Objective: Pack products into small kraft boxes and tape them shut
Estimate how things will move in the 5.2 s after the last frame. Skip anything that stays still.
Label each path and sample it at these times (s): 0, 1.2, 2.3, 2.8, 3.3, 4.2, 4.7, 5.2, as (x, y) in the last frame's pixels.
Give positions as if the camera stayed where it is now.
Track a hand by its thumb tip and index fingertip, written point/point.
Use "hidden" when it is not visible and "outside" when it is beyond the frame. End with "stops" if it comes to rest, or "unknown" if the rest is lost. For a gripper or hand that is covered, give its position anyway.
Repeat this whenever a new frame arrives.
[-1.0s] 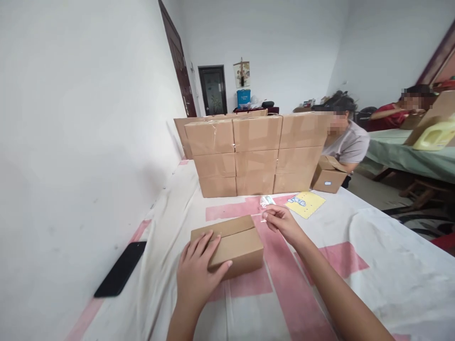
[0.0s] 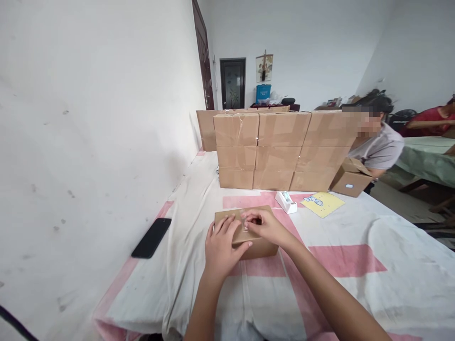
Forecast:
strip of clear tape: (245, 224) (245, 222) (244, 222) (242, 218) (243, 220) (243, 210) stops
left hand: (247, 241)/(242, 225) (244, 240)/(248, 229) (246, 239)/(247, 229) (245, 238)/(246, 228) (247, 237)/(253, 231) unknown
right hand: (245, 224)/(241, 222) (244, 215)/(240, 217) (243, 214)/(242, 215) (242, 212)/(241, 212) (244, 204)/(254, 206) (320, 204)/(317, 204) (323, 205)/(320, 204) (293, 190)/(294, 194)

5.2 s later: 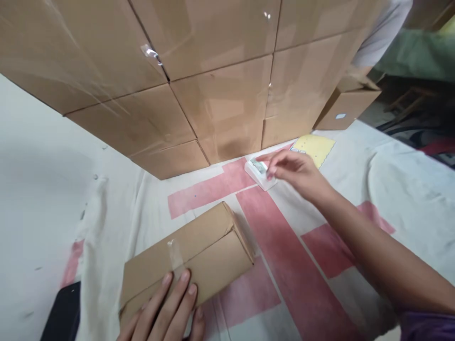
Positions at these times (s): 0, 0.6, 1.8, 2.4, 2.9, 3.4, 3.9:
small kraft box: (186, 265) (188, 255) (210, 250) (212, 254) (186, 292) (252, 207) (315, 123)
strip of clear tape: (175, 256) (162, 252) (185, 243) (183, 247) (179, 262) hidden hidden
blue-edged white label sticker: (270, 175) (309, 217) (304, 227) (277, 248) hidden hidden hidden
right hand: (270, 169)/(273, 171) (244, 234)/(238, 221) (244, 239)/(241, 224) (244, 238)/(230, 220) (255, 324)/(240, 223) unknown

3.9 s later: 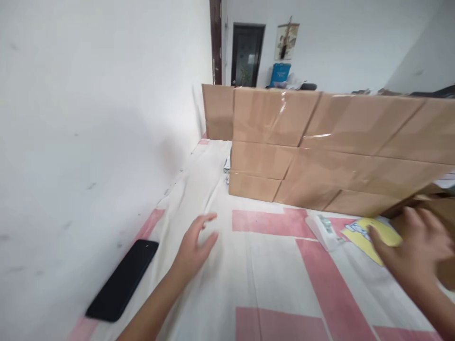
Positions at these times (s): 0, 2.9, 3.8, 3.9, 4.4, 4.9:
small kraft box: (425, 218) hidden outside stops
small kraft box: hidden (222, 145) (218, 192) (261, 225) outside outside
green and white drink carton: (227, 170) (210, 161) (174, 229) (173, 246) outside outside
left hand: (216, 229)/(219, 216) (217, 165)/(213, 164) (178, 227)/(177, 215) (175, 247)/(178, 228) outside/(220, 295) unknown
right hand: (340, 218)/(366, 197) (212, 155)/(212, 149) (243, 204)/(231, 202) (301, 234)/(280, 238) unknown

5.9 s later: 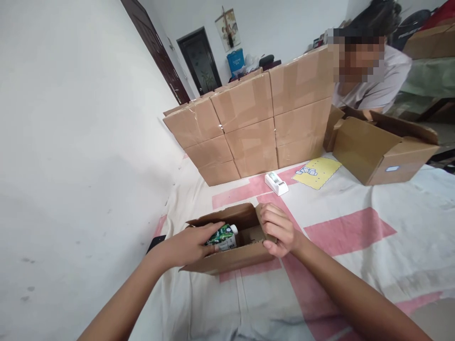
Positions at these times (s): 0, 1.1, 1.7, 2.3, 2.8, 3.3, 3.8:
small kraft box: (227, 242) (228, 254) (230, 251) (229, 255) (229, 249) (226, 242) (231, 245)
green and white drink carton: (220, 238) (240, 251) (243, 248) (244, 248) (244, 247) (225, 248) hidden
left hand: (217, 247)/(225, 225) (235, 251)/(232, 247) (234, 263)/(235, 254) (234, 252)/(238, 243) (234, 259)/(239, 245) (206, 224)/(216, 222) (189, 240)/(194, 229)
right hand: (266, 245)/(271, 242) (270, 277)/(270, 269) (267, 271)/(268, 267) (268, 273)/(269, 269) (267, 262)/(262, 259) (265, 251)/(258, 231) (256, 232)/(247, 224)

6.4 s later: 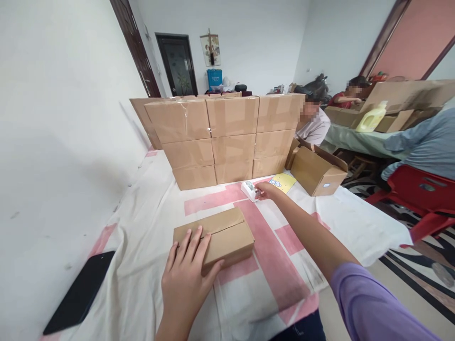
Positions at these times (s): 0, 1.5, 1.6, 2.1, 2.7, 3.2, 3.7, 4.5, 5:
strip of clear tape: hidden (260, 196) (261, 197) (264, 196) (220, 231) (188, 252) (186, 249) (200, 243) (208, 239)
left hand: (218, 258)/(211, 232) (219, 256)/(210, 232) (219, 256)/(210, 232) (217, 256)/(210, 233) (213, 263)/(209, 237) (213, 263)/(209, 235) (215, 270)/(217, 241) (219, 267)/(220, 242) (215, 263)/(218, 239)
right hand: (252, 185)/(253, 188) (256, 195)/(264, 197) (256, 196)/(265, 198) (264, 190)/(265, 193) (220, 221)/(237, 230) (195, 248)/(218, 249) (193, 249)/(210, 249) (190, 240)/(202, 228) (196, 226)/(208, 216)

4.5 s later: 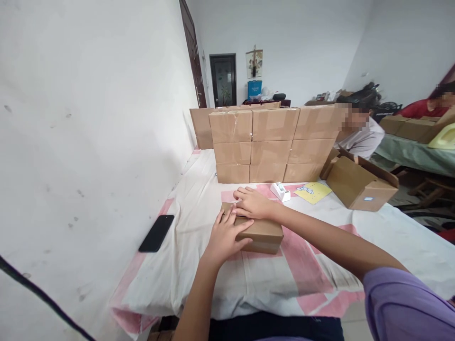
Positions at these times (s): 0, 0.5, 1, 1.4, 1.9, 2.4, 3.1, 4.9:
strip of clear tape: (244, 211) (248, 211) (257, 210) stops
left hand: (251, 239)/(253, 221) (247, 236)/(251, 220) (247, 236)/(252, 220) (245, 233)/(252, 223) (271, 261)/(280, 258) (284, 266)/(293, 265) (247, 213)/(247, 215) (255, 225)/(254, 213)
right hand: (232, 213)/(239, 210) (236, 206)/(244, 203) (271, 189)/(272, 194) (316, 192)/(312, 192) (311, 193)/(308, 193) (308, 192)/(307, 192) (275, 215)/(264, 211) unknown

